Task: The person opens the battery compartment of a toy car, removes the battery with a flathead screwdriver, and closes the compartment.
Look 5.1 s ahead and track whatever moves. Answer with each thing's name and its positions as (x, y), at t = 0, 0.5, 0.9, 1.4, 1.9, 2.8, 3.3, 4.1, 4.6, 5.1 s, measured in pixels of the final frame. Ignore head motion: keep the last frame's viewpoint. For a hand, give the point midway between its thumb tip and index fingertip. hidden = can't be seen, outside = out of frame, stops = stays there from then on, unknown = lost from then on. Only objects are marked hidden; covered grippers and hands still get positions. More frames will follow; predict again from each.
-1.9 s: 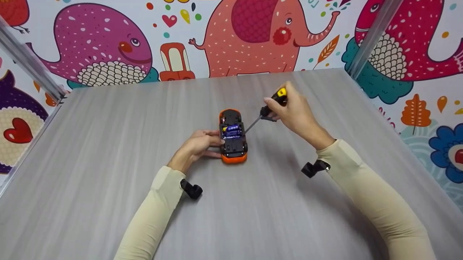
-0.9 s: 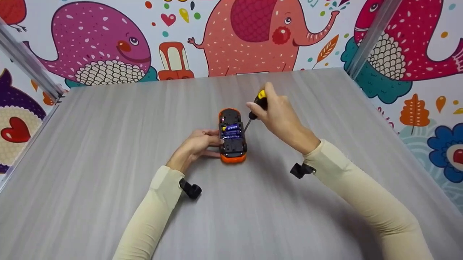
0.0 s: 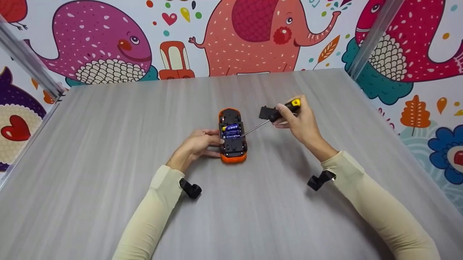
black and yellow screwdriver: (276, 116) (269, 112) (258, 115) (264, 113) (275, 115) (276, 116) (278, 113) (302, 103) (310, 102) (312, 105)
right hand: (281, 108) (272, 107) (255, 110) (266, 105) (282, 107) (284, 107) (288, 105) (309, 99) (316, 103) (318, 107)

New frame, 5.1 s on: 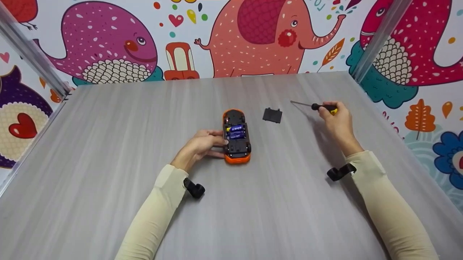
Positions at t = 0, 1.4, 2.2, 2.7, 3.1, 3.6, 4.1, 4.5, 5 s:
black and yellow screwdriver: (317, 107) (316, 121) stops
right hand: (322, 109) (318, 125) (316, 126) (312, 123) (295, 126) (255, 135) (241, 140) stops

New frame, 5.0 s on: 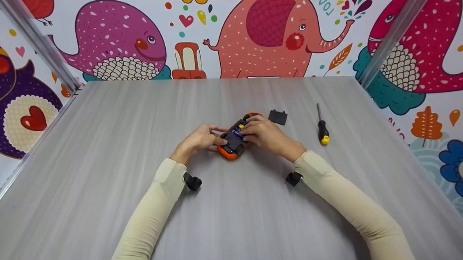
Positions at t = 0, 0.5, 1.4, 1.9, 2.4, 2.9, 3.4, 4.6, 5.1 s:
purple battery: (237, 134) (237, 134) hidden hidden hidden hidden hidden (256, 115) (279, 120)
right hand: (241, 140) (239, 139) (236, 139) (235, 139) (235, 136) (234, 133) (235, 132) (259, 121) (282, 127)

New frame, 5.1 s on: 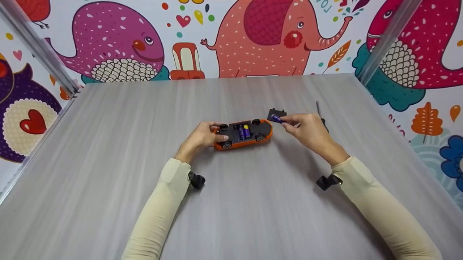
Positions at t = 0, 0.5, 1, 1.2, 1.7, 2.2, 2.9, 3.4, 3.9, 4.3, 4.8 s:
purple battery: (278, 119) (287, 127) (288, 131) (288, 132) (289, 134) (285, 136) stops
right hand: (281, 126) (288, 132) (290, 136) (290, 137) (289, 140) (289, 140) (272, 135) (254, 134) (242, 139) stops

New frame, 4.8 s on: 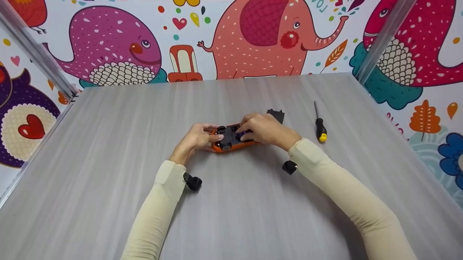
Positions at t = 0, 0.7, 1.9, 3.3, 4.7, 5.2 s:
purple battery: hidden hidden hidden (264, 123) (289, 127) (290, 132)
right hand: (238, 140) (239, 140) (241, 142) (269, 122) (294, 127) (296, 137)

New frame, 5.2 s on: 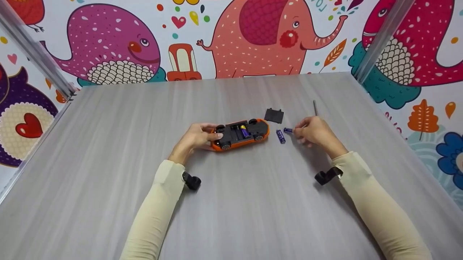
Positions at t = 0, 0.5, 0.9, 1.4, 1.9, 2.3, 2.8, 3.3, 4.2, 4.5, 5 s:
right hand: (295, 136) (293, 141) (294, 138) (286, 130) (266, 129) (254, 130) (246, 136) (244, 140) (247, 138) (247, 136) (250, 132)

